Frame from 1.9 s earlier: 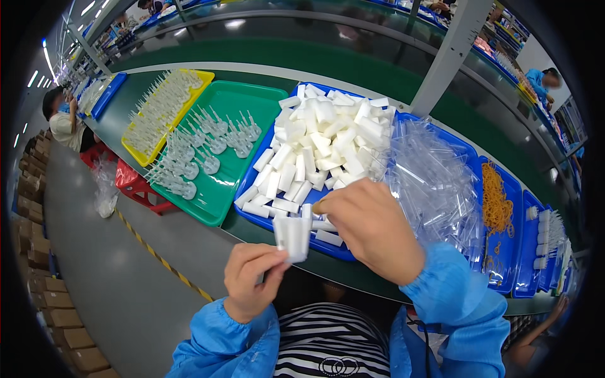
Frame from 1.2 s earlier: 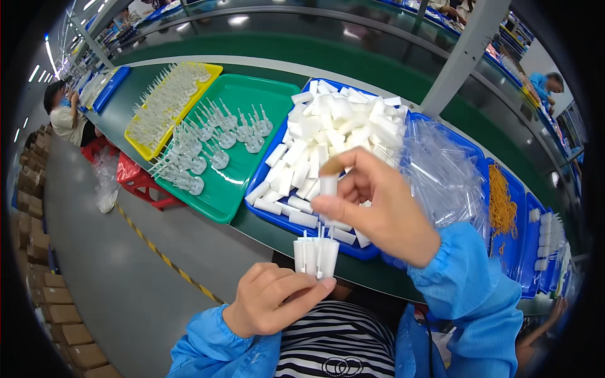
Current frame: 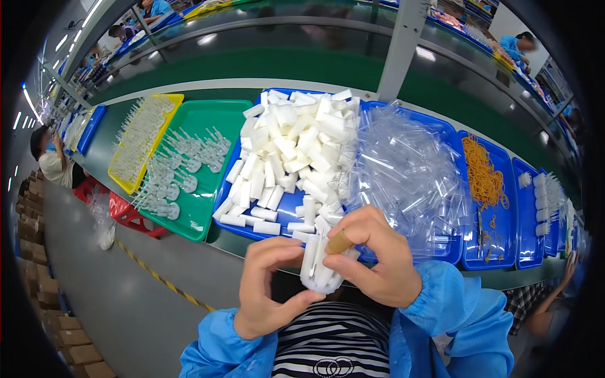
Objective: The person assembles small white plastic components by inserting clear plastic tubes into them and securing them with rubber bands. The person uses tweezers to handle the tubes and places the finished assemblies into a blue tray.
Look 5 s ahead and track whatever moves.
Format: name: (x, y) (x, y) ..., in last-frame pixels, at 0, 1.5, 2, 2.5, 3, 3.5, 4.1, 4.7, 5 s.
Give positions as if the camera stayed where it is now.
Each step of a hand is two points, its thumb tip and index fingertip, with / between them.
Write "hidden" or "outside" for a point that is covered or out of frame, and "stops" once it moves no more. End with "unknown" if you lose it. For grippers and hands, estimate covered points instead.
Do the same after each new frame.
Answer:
pronged holder with white sponge wedges: (322, 265) (411, 267) (412, 272) (416, 257) (423, 261) (416, 263) (424, 267) (413, 284) (407, 284)
clear plastic tube: hidden hidden (461, 222) (458, 244) (452, 261) (444, 262) (435, 273) (414, 293) hidden
left hand: (326, 297)/(301, 254) (402, 275)/(408, 261) (404, 279)/(412, 262) (407, 273)/(415, 251) (418, 278)/(428, 254) (412, 275)/(419, 259) (411, 289)/(408, 272) (398, 304)/(408, 283) (390, 293)/(399, 273)
right hand: (324, 267)/(335, 250) (433, 236)/(430, 219) (462, 226)/(462, 207) (460, 247)/(470, 224) (443, 266)/(465, 251) (435, 269)/(455, 255) (438, 276)/(449, 254) (418, 307)/(425, 289) (451, 254)/(449, 240)

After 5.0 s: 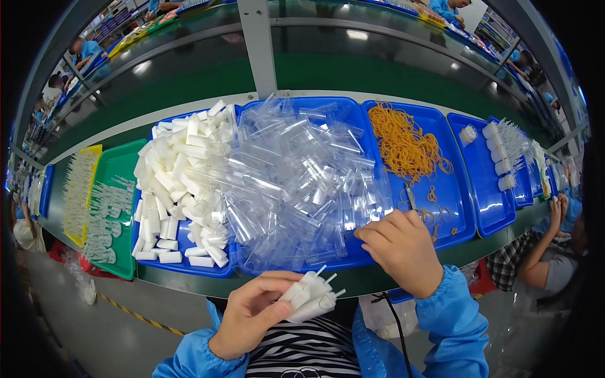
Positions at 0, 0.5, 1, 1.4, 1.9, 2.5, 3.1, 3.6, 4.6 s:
pronged holder with white sponge wedges: (307, 297) (311, 284) (305, 281) (305, 281) (311, 287) (317, 281) (316, 289) (321, 292) (302, 291)
clear plastic tube: hidden (373, 236) (344, 269) (335, 277) (338, 278) (332, 276) (326, 293) (330, 299) hidden
left hand: (288, 308)/(294, 286) (303, 304)/(303, 282) (300, 301)/(297, 281) (304, 300)/(299, 280) (316, 299)/(316, 284) (315, 298)/(316, 273) (310, 315)/(296, 296) (314, 321)/(307, 287) (298, 310)/(301, 288)
right hand: (374, 247)/(365, 233) (360, 251)/(379, 207) (323, 274)/(347, 249) (322, 282)/(347, 257) (322, 283)/(346, 261) (341, 277)/(347, 253) (341, 286)/(348, 265) (343, 305)/(349, 285) (353, 247)/(354, 222)

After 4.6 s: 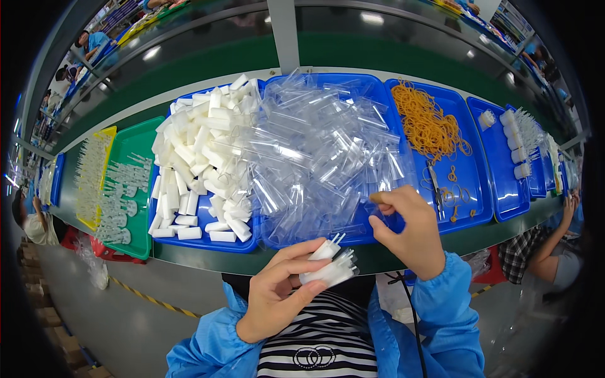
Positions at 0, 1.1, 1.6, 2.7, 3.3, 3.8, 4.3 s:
pronged holder with white sponge wedges: (328, 265) (317, 257) (319, 255) (331, 275) (332, 277) (334, 273) (328, 257)
clear plastic tube: (372, 207) (350, 247) (349, 248) (338, 282) hidden hidden hidden
clear plastic tube: hidden hidden hidden hidden hidden (375, 218) (374, 235)
left hand: (322, 285)/(327, 261) (319, 273)/(319, 252) (321, 272)/(318, 248) (328, 297)/(330, 271) (324, 290)/(331, 271) (327, 287)/(331, 268) (325, 272)/(325, 251)
right hand: (378, 222)/(380, 196) (341, 258)/(352, 227) (344, 255)/(356, 233) (351, 289)/(352, 268) (367, 241)/(361, 222) (373, 224)/(372, 202) (372, 240)/(383, 208)

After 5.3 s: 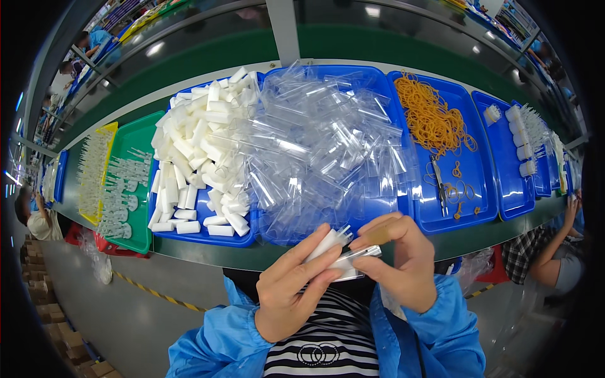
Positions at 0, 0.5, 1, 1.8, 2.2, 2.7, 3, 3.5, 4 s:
pronged holder with white sponge wedges: (335, 256) (346, 266) (344, 274) (334, 267) (330, 259) (330, 261) (325, 262) (335, 258) (342, 263)
clear plastic tube: (357, 256) (356, 274) (350, 283) hidden hidden hidden hidden hidden hidden
clear plastic tube: hidden hidden hidden (392, 197) (370, 242) (359, 255) (355, 267) (359, 255) (356, 270)
left hand: (334, 272)/(335, 247) (326, 287)/(319, 270) (338, 297)/(343, 264) (330, 288)/(334, 263) (329, 278)/(330, 254) (325, 277)/(329, 255) (323, 274)/(326, 255) (328, 281)/(329, 253) (329, 290)/(318, 247)
right hand: (358, 259)/(367, 240) (360, 277)/(375, 242) (361, 295)/(364, 270) (374, 219)/(388, 187) (373, 244)/(382, 221) (358, 261)/(365, 242) (349, 276)/(365, 256) (358, 260)/(367, 238) (355, 275)/(361, 242)

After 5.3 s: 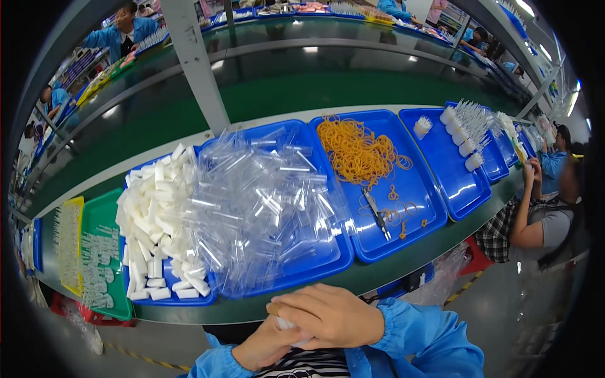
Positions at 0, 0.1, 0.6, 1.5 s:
pronged holder with white sponge wedges: (287, 325) (289, 323) (288, 311) (288, 325)
left hand: (306, 331)/(311, 306) (309, 329)/(318, 308) (318, 322)/(309, 321) (321, 328)/(308, 310)
right hand: (298, 341)/(274, 306) (298, 341)/(276, 304) (364, 156)/(365, 147) (398, 192)/(396, 189)

